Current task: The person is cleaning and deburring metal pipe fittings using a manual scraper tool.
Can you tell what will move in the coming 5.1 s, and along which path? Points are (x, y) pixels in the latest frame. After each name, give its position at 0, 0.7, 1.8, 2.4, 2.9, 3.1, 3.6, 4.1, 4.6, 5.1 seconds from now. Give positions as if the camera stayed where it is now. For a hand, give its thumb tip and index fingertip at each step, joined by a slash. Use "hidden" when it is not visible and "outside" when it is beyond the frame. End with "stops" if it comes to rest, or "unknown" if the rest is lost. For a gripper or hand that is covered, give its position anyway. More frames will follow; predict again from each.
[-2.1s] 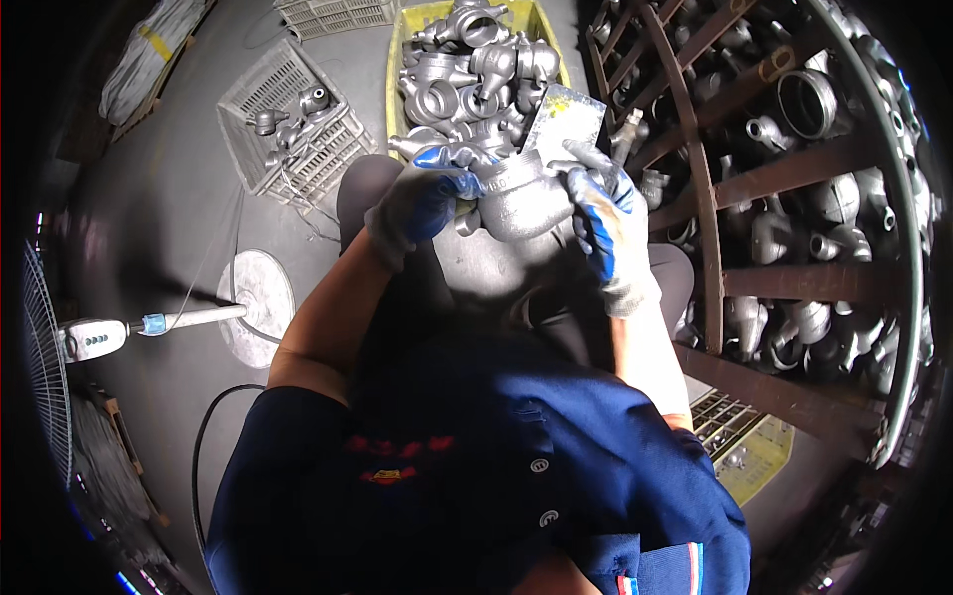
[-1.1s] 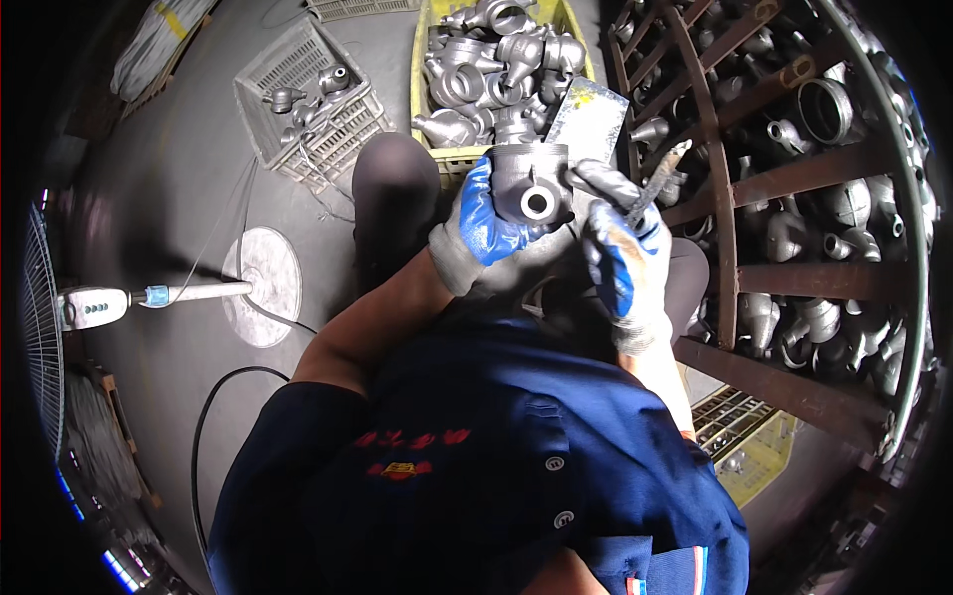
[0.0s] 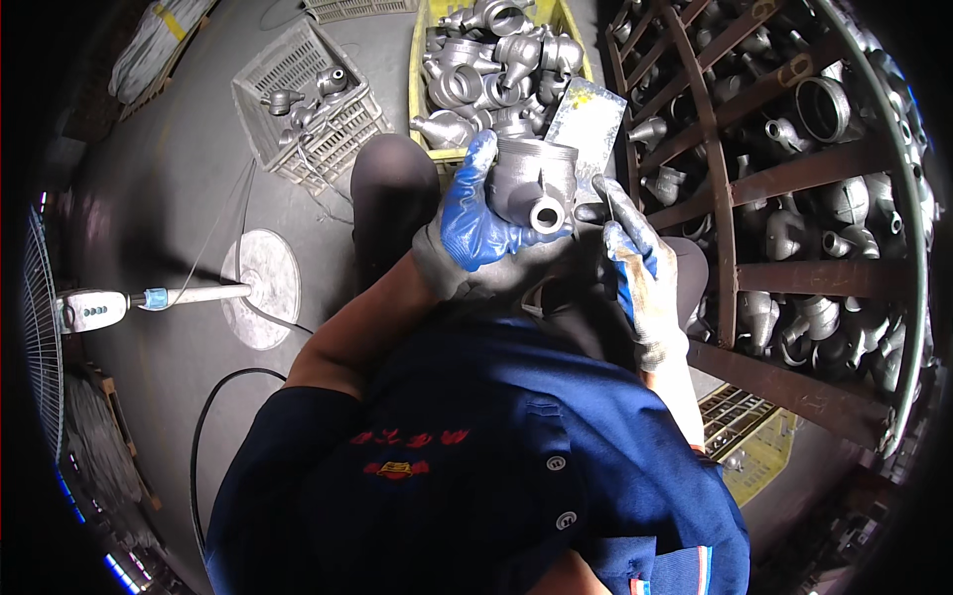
silver cast metal pipe fitting: (533, 184) (519, 181) (523, 187) (530, 188) (529, 190) (530, 191) (531, 192) (546, 206) (544, 206) (539, 199)
thin metal scraper tool: (614, 220) (582, 221) (585, 221) (591, 223) (590, 237) (588, 241) (587, 240) (598, 219) (607, 198) (592, 211)
left hand: (479, 131)/(548, 142) (476, 144)/(539, 149) (461, 146)/(538, 150) (490, 149)/(547, 152) (471, 144)/(546, 151) (477, 150)/(545, 155) (474, 148)/(545, 157) (505, 161)/(568, 174) (495, 153)/(566, 169) (481, 148)/(560, 161)
right hand: (607, 233)/(607, 191) (594, 255)/(597, 217) (602, 264)/(599, 232) (600, 255)/(600, 226) (611, 265)/(605, 237) (612, 261)/(598, 247) (605, 257)/(590, 238) (562, 221)/(598, 167) (598, 218)/(611, 177) (609, 244)/(608, 205)

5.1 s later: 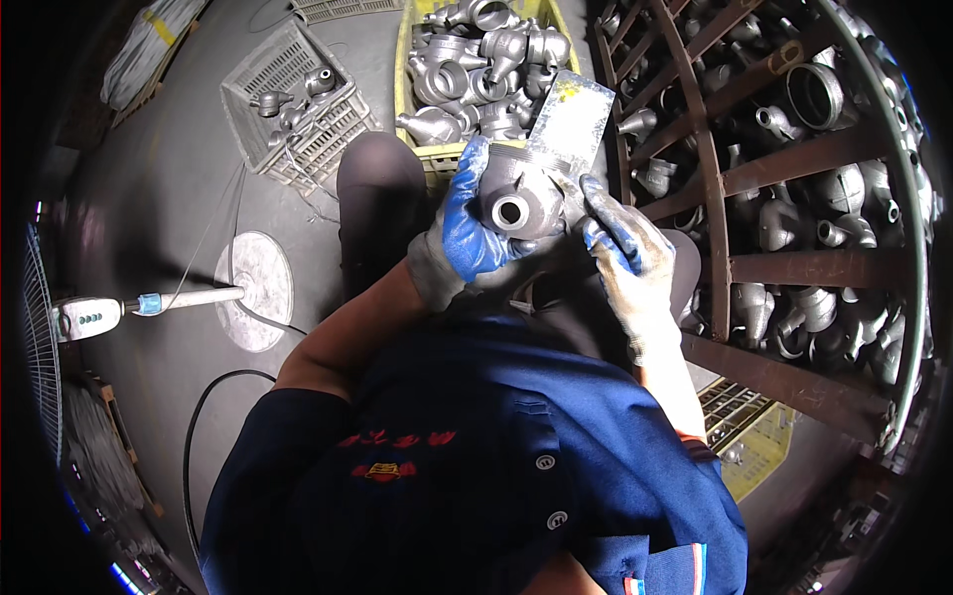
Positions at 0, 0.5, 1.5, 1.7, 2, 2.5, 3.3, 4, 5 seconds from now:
silver cast metal pipe fitting: (523, 193) (523, 193) (522, 193) (523, 192) (522, 194) (524, 195) (532, 205) (537, 196) (554, 229)
thin metal scraper tool: (576, 204) (567, 208) (579, 207) (576, 208) (581, 210) (584, 208) (623, 184) (640, 193) hidden
left hand: (462, 144)/(543, 154) (463, 141)/(551, 150) (534, 205)/(548, 161) (511, 177)/(546, 158) (474, 146)/(544, 153) (477, 147)/(543, 154) (536, 232)/(526, 177) (569, 235)/(566, 166) (538, 265)/(572, 238)
right hand: (596, 238)/(593, 198) (597, 251)/(585, 212) (605, 251)/(593, 208) (609, 249)/(594, 208) (608, 245)/(600, 207) (610, 240)/(600, 205) (571, 209)/(564, 181) (591, 203)/(585, 184) (594, 216)/(600, 177)

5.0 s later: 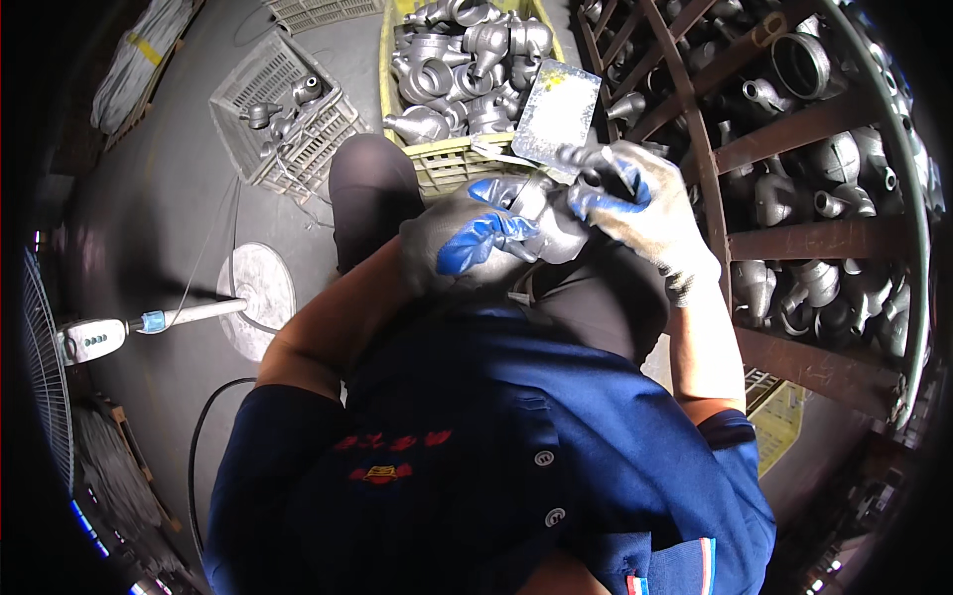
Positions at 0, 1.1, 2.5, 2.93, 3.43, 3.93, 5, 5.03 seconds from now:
silver cast metal pipe fitting: (545, 219) (527, 147) (527, 149) (530, 146) (528, 149) (530, 151) (574, 207) (573, 208)
thin metal scraper tool: hidden (554, 199) (563, 206) (557, 201) (560, 211) (561, 207) (655, 172) (656, 173)
left hand: (532, 255)/(564, 226) (520, 229)/(548, 193) (529, 198)/(546, 148) (531, 234)/(548, 188) (535, 231)/(559, 191) (537, 227)/(554, 188) (550, 237)/(561, 182) (551, 230)/(554, 176)
right hand: (583, 202)/(587, 162) (582, 243)/(571, 206) (595, 244)/(577, 209) (576, 244)/(568, 204) (597, 240)/(579, 203) (591, 243)/(575, 210) (603, 196)/(613, 161) (603, 197)/(613, 168)

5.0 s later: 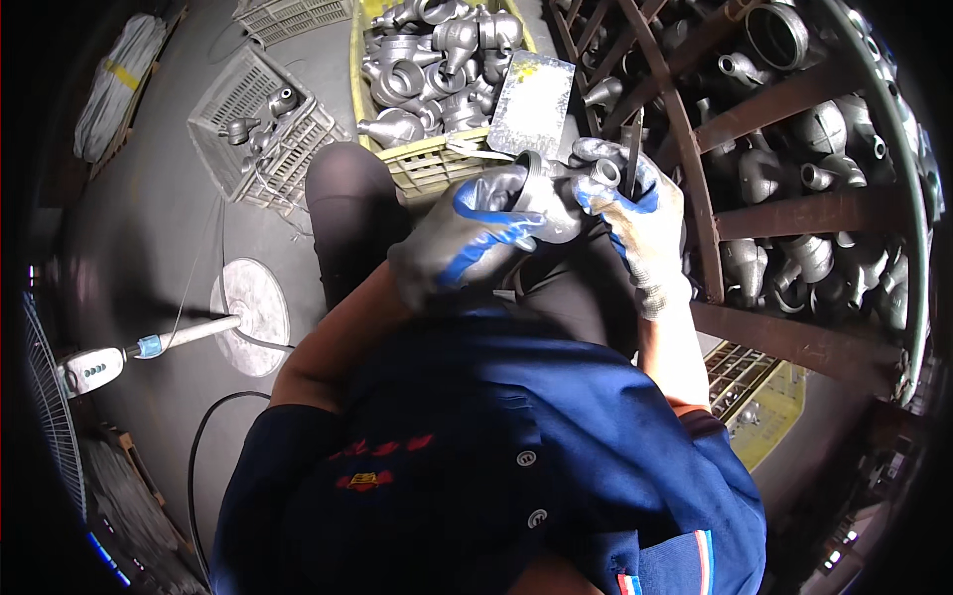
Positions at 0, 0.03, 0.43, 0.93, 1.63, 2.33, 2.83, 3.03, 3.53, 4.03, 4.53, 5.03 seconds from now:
silver cast metal pipe fitting: (551, 198) (551, 199) (561, 213) (554, 210) (552, 215) (553, 179) (542, 177) (542, 171) (545, 172) (537, 173) (523, 171) (510, 183)
thin metal scraper tool: (633, 156) (634, 157) (647, 170) (643, 185) (657, 186) (659, 176) (656, 175) (639, 181) (618, 188) (615, 187) (614, 181) (613, 175)
left hand: (528, 230)/(535, 174) (529, 223)/(529, 168) (551, 239)/(565, 170) (555, 242)/(570, 145) (526, 185)/(516, 118) (446, 166)/(494, 148) (449, 165)/(493, 152) (459, 159)/(487, 131) (486, 163)/(489, 113) (463, 155)/(472, 111) (459, 140)/(472, 126) (451, 149)/(459, 157)
right hand: (581, 185)/(589, 148) (581, 185)/(590, 156) (587, 190)/(599, 165) (583, 211)/(596, 171) (589, 207)/(600, 176) (625, 177)/(616, 156) (614, 191)/(604, 163) (613, 199)/(595, 172) (599, 197)/(594, 187) (600, 195)/(587, 195) (595, 193)/(584, 199) (585, 185)/(566, 204)

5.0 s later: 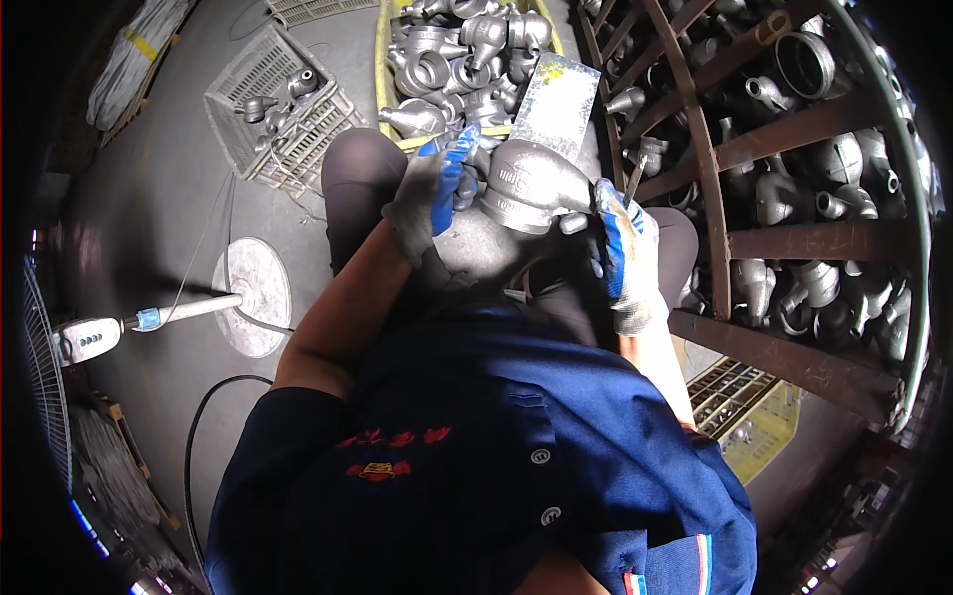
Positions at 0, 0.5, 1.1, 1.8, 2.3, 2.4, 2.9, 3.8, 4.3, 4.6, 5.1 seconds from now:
silver cast metal pipe fitting: (530, 184) (534, 208) (538, 213) (555, 201) (546, 177) (538, 174) (547, 176) (539, 165) (510, 148) (731, 35) hidden
thin metal scraper tool: (633, 184) (621, 184) (624, 188) (658, 181) hidden hidden hidden (645, 175) (833, 165) (915, 175) hidden
left hand: (474, 145)/(481, 153) (544, 184)/(547, 141) (543, 187)/(567, 171) (508, 193)/(521, 146) (451, 162)/(508, 153) (445, 163)/(494, 151) (448, 165)/(496, 148) (459, 151)/(494, 174) (469, 137)/(498, 134) (486, 108)/(503, 127) (477, 120)/(497, 138)
right hand: (604, 192)/(584, 209) (580, 195)/(580, 180) (579, 196)/(581, 188) (613, 185)/(606, 177) (627, 178)/(615, 166) (643, 188)/(641, 168) (636, 206)/(636, 181) (606, 179)/(598, 199) (578, 173)/(585, 139) (793, 34)/(783, 35) unknown

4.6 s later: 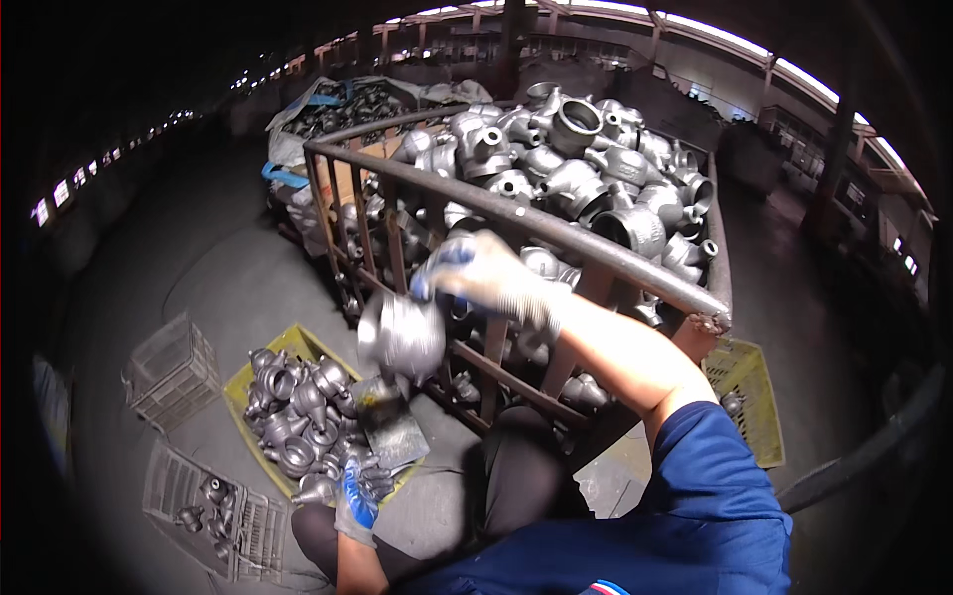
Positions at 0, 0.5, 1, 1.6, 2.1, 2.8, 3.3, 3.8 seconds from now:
silver cast metal pipe fitting: (402, 333) (556, 58) hidden hidden hidden hidden hidden hidden
thin metal scraper tool: (575, 195) (625, 84) (396, 251) (478, 404) (446, 405) hidden hidden (405, 388)
silver cast metal pipe fitting: (332, 378) (332, 378) (332, 378) (332, 378) (328, 381) (330, 377) (313, 358) (368, 457)
left hand: (347, 460)/(367, 461) (349, 469)/(371, 469) (287, 454)/(295, 439) (329, 395)/(329, 398) (323, 386)/(318, 386) (327, 379)/(325, 382) (303, 385)/(303, 377) (344, 487)/(338, 473)
right hand: (425, 284)/(425, 285) (594, 64)/(583, 68) (398, 302)/(388, 308) (487, 420)/(478, 406) (450, 426)/(446, 421) (440, 446)/(438, 447) (435, 446)/(435, 448) (405, 410)/(391, 410)

